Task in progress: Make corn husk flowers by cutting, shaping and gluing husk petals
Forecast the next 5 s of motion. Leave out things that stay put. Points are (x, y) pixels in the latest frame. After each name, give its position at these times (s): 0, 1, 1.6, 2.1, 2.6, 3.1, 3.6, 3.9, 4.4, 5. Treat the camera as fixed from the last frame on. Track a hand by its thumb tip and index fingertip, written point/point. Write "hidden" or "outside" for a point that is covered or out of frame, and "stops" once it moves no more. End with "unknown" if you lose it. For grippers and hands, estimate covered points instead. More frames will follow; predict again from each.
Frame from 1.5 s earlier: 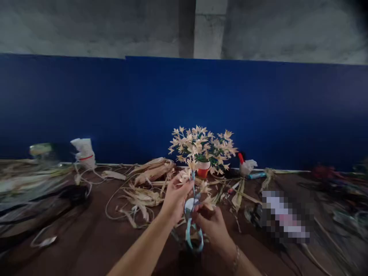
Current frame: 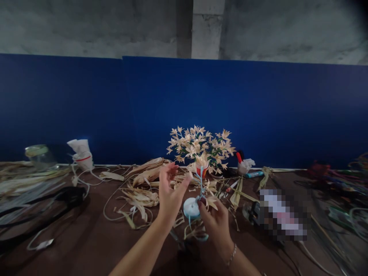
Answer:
corn husk flower sprig with blue stem: (202, 182) (195, 186) (191, 187) (192, 187) (200, 180) (205, 178) (199, 175) (198, 176) (168, 165) (174, 174)
light blue ribbon with spool: (192, 215) (192, 215) (191, 213) (192, 213) (192, 213) (196, 223) (197, 224) (198, 224) (199, 211) (195, 213)
left hand: (188, 177)/(177, 166) (191, 180)/(189, 183) (194, 183)/(188, 182) (188, 185)/(191, 184) (191, 181)/(189, 176) (204, 194)/(205, 190) (206, 198)/(201, 197) (206, 195)/(201, 196) (183, 175)/(181, 176) (188, 187)/(184, 189)
right hand: (201, 204)/(201, 203) (204, 205)/(200, 204) (202, 209)/(198, 209) (200, 210)/(198, 209) (199, 204)/(200, 205) (204, 200)/(206, 203) (201, 199)/(201, 203) (203, 196)/(201, 202) (204, 203)/(206, 209) (197, 198)/(194, 194)

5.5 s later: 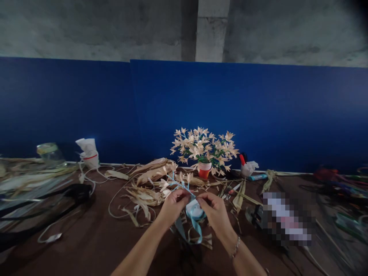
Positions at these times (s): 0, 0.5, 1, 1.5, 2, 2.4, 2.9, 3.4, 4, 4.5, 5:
corn husk flower sprig with blue stem: (178, 185) (188, 186) (183, 187) (156, 208) (165, 216) (163, 220) (173, 223) (166, 220) (183, 224) (183, 226) (185, 229)
light blue ribbon with spool: (195, 214) (199, 217) (195, 224) (192, 214) (192, 211) (192, 210) (191, 204) (192, 209) (195, 205) stops
black-handled scissors: (186, 248) (186, 248) (186, 248) (186, 248) (187, 252) (208, 235) (195, 223) (197, 215) (191, 218) stops
left hand: (192, 198)/(192, 197) (195, 204)/(203, 199) (191, 203)/(192, 210) (174, 187)/(175, 189) (178, 191)/(177, 195) (174, 193)/(173, 194) (175, 193)/(173, 193) (172, 191)/(172, 195) (179, 196)/(178, 196) (180, 199)/(176, 201) (180, 199)/(178, 202)
right hand: (197, 198)/(197, 202) (208, 196)/(206, 201) (207, 208)/(203, 211) (222, 193)/(217, 193) (196, 255)/(189, 244) (216, 250)/(201, 231) (191, 225)/(188, 217) (197, 223)/(194, 214) (190, 225)/(188, 218) (187, 225)/(188, 223) (193, 221)/(190, 218)

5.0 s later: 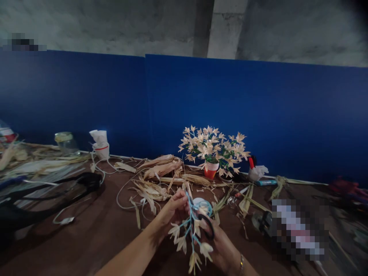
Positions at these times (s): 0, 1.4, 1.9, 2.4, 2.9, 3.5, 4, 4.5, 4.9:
corn husk flower sprig with blue stem: (191, 228) (198, 228) (198, 229) (198, 228) (197, 229) (203, 230) (204, 227) stops
left hand: (188, 198)/(185, 200) (189, 199)/(185, 180) (191, 203)/(192, 187) (188, 206)/(189, 192) (187, 205)/(188, 193) (191, 200)/(188, 200) (190, 201)/(187, 201) stops
right hand: (200, 221)/(196, 218) (207, 220)/(199, 219) (209, 220)/(201, 219) (208, 222)/(198, 218) (206, 222)/(198, 223) (209, 219)/(204, 226) (208, 218)/(198, 219) (206, 217)/(198, 216) (213, 218)/(199, 221)

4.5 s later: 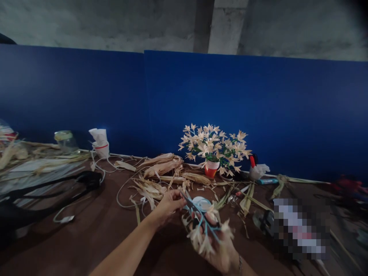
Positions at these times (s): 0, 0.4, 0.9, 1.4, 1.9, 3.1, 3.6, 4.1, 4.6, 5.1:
corn husk flower sprig with blue stem: (206, 225) (206, 227) (207, 226) (207, 228) (205, 233) (204, 230) (196, 227) (192, 226) (189, 230) (186, 232)
right hand: (207, 216)/(198, 215) (213, 218)/(200, 220) (205, 218)/(198, 218) (207, 217)/(198, 218) (208, 219)/(198, 219) (207, 217)/(196, 220) (198, 219)/(198, 211) (195, 220)/(193, 212) (197, 219)/(194, 210) (197, 219)/(195, 206)

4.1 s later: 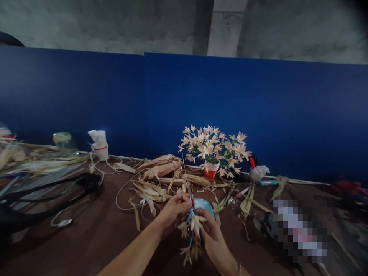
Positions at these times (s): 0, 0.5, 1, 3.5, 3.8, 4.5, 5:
corn husk flower sprig with blue stem: (192, 228) (189, 233) (187, 235) (177, 237) (195, 174) (214, 155) (222, 156)
light blue ribbon with spool: (203, 205) (204, 207) (204, 208) hidden (197, 216) (199, 212) (200, 209)
black-handled scissors: (197, 218) (196, 214) (195, 214) hidden hidden (220, 215) (220, 215)
right hand: (195, 223)/(193, 215) (198, 222)/(194, 212) (197, 222)/(195, 208) (194, 206)/(186, 205) (202, 188)/(197, 188) (205, 171)/(204, 175) (215, 173)/(214, 176)

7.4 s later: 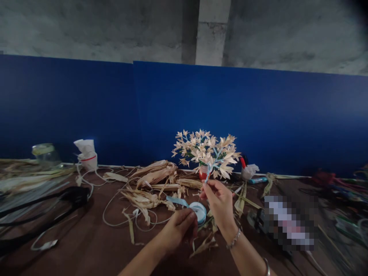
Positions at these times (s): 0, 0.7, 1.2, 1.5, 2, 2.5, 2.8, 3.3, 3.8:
corn husk flower sprig with blue stem: (210, 163) (208, 164) (225, 164) (229, 164) (231, 116) (221, 125) (216, 130) (214, 132) (213, 138)
left hand: (196, 212)/(196, 229) (198, 216)/(193, 233) (199, 220)/(193, 238) (201, 225)/(204, 228) (194, 209)/(196, 205) stops
right hand: (204, 183)/(203, 187) (202, 187)/(203, 190) (210, 180)/(209, 187) (216, 174)/(216, 181) (221, 129)/(219, 134) unknown

